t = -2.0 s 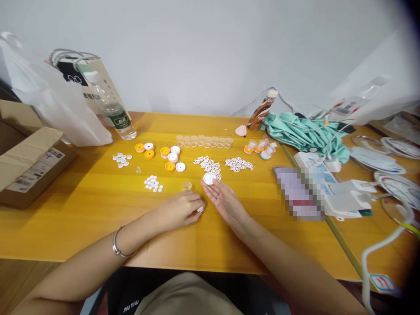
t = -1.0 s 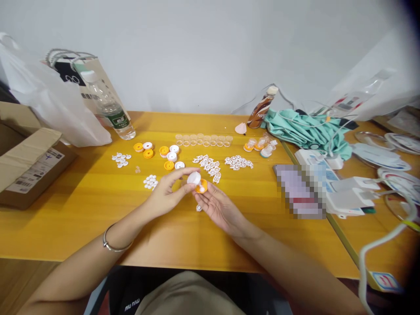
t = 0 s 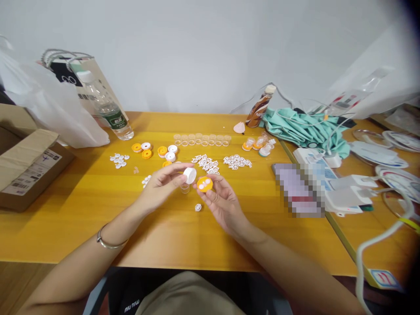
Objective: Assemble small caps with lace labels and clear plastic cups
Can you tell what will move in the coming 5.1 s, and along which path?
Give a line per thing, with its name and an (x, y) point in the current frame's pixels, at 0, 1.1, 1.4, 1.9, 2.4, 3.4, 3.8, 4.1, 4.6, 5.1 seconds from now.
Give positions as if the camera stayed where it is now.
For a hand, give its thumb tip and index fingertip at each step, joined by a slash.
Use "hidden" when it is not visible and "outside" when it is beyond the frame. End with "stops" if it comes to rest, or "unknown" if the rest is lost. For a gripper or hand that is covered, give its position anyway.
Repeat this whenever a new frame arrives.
white round cap: (190, 175) (197, 184) (199, 187) (198, 186) (181, 210) stops
orange round base: (205, 184) (205, 189) (206, 191) (205, 189) (202, 182) (200, 188) (198, 187) (197, 187) (196, 186) (192, 194)
left hand: (186, 178)/(193, 167) (193, 190)/(199, 177) (195, 194)/(200, 178) (196, 193)/(201, 179) (181, 216)/(187, 209) (196, 194)/(201, 183) (194, 194)/(200, 185) (194, 194)/(198, 187) (192, 193)/(195, 191) (193, 189)/(193, 192)
right hand: (208, 192)/(210, 178) (202, 200)/(212, 189) (201, 200)/(211, 189) (200, 197)/(208, 184) (204, 191)/(206, 175) (200, 193)/(200, 178) (202, 189)/(200, 181) (200, 190)/(200, 183) (199, 189)/(199, 186) (194, 195)/(194, 191)

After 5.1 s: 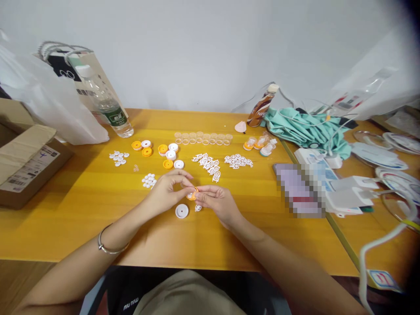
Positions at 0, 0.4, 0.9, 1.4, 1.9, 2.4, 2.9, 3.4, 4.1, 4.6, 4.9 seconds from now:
white round cap: (182, 211) (182, 211) (182, 211) (182, 211) (182, 211) (184, 194) (175, 189) (173, 196) (174, 195) (171, 192) (170, 189)
orange round base: (193, 193) (193, 194) (195, 191) (193, 189) (198, 186) (198, 186) (196, 189) (195, 190) (193, 193) stops
left hand: (194, 188)/(193, 192) (194, 187)/(191, 189) (194, 194)/(193, 189) (191, 192)/(187, 184) (184, 204)/(181, 200) (182, 201)/(192, 191) (175, 187)/(182, 189) (188, 196)/(191, 192) (188, 196)/(187, 196) (188, 195)/(185, 196) (188, 194)/(183, 189)
right hand: (195, 194)/(195, 190) (195, 194)/(195, 190) (198, 191)/(199, 188) (195, 199)/(195, 178) (198, 194)/(198, 180) (198, 195)/(198, 180) (196, 198)/(197, 183) (194, 202)/(196, 187) (192, 203)/(194, 189) stops

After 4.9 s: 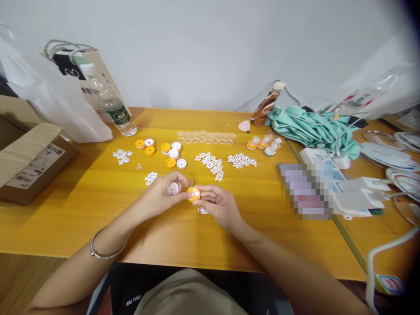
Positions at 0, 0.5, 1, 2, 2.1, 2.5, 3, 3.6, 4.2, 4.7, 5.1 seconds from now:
white round cap: (173, 188) (175, 191) (175, 194) (174, 190) (173, 188) (175, 189) (177, 183) (186, 184) (190, 183) (195, 188) (197, 191)
orange round base: (194, 193) (196, 192) (197, 192) (197, 192) (197, 191) (196, 193) (200, 186) (201, 185) (201, 187) (202, 188) (201, 191)
left hand: (191, 193)/(186, 188) (191, 194)/(192, 193) (190, 195)/(194, 194) (194, 193)/(189, 196) (194, 191)/(187, 190) (195, 193)/(187, 196) (177, 180)/(185, 177) (186, 193)/(188, 178) (187, 190)/(194, 176) (191, 195)/(199, 182) (193, 196)/(201, 185)
right hand: (193, 204)/(195, 189) (195, 201)/(196, 187) (195, 202)/(197, 187) (196, 201)/(198, 186) (196, 202)/(198, 186) (196, 203)/(198, 188) (201, 195)/(202, 181) (201, 194)/(204, 181) (200, 197)/(205, 185) (198, 199)/(203, 187) (197, 200)/(200, 189)

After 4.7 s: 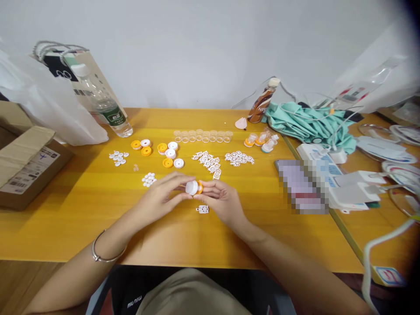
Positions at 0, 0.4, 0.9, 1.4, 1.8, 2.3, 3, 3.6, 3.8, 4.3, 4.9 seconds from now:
white round cap: (192, 187) (193, 190) (192, 188) (206, 173) (203, 176) (195, 186) (194, 188) (201, 178) (198, 181) (195, 186) (196, 187)
white lace label piece: (203, 209) (203, 209) (203, 209) (204, 209) (200, 205) (190, 183) (193, 185) (201, 175) (197, 179) (193, 182) (193, 183)
clear plastic cup: (185, 184) (185, 184) (185, 184) (185, 184) (185, 184) hidden hidden (183, 180) (179, 169) (187, 179) (191, 181)
left hand: (188, 194)/(195, 181) (190, 196)/(198, 184) (191, 197)/(200, 182) (207, 220)/(210, 207) (199, 209)/(205, 203) (188, 188)/(190, 181) (187, 192)/(194, 189) (186, 187)/(189, 179) (180, 176)/(178, 158) (187, 187)/(187, 171) (189, 191)/(193, 175)
right hand: (195, 198)/(199, 186) (194, 199)/(197, 188) (195, 197)/(195, 182) (208, 179)/(209, 167) (205, 183)/(205, 169) (196, 194)/(196, 180) (195, 194)/(195, 181) (204, 180)/(203, 174) (199, 184)/(200, 176) (197, 190)/(197, 181) (193, 197)/(194, 183)

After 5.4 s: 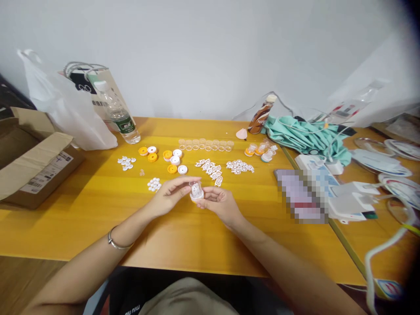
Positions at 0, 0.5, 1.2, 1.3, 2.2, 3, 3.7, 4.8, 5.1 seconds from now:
left hand: (192, 188)/(199, 182) (197, 191)/(193, 186) (191, 183)/(198, 177) (193, 186)/(198, 177) (195, 188)/(197, 180) (193, 187)/(197, 172) (196, 189)/(197, 178) (198, 190)/(193, 184) (197, 191)/(195, 184)

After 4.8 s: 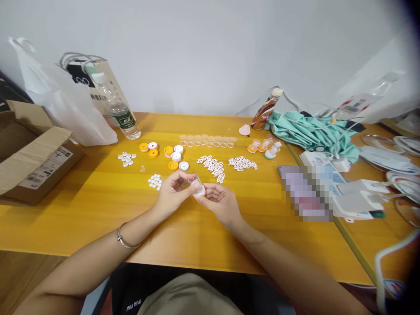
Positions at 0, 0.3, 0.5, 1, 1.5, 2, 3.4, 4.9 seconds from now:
left hand: (199, 187)/(194, 181) (199, 189)/(197, 181) (200, 190)/(197, 183) (197, 189)/(198, 181) (193, 183)/(200, 177) (197, 186)/(193, 182) (193, 183)/(195, 167) (201, 188)/(205, 179)

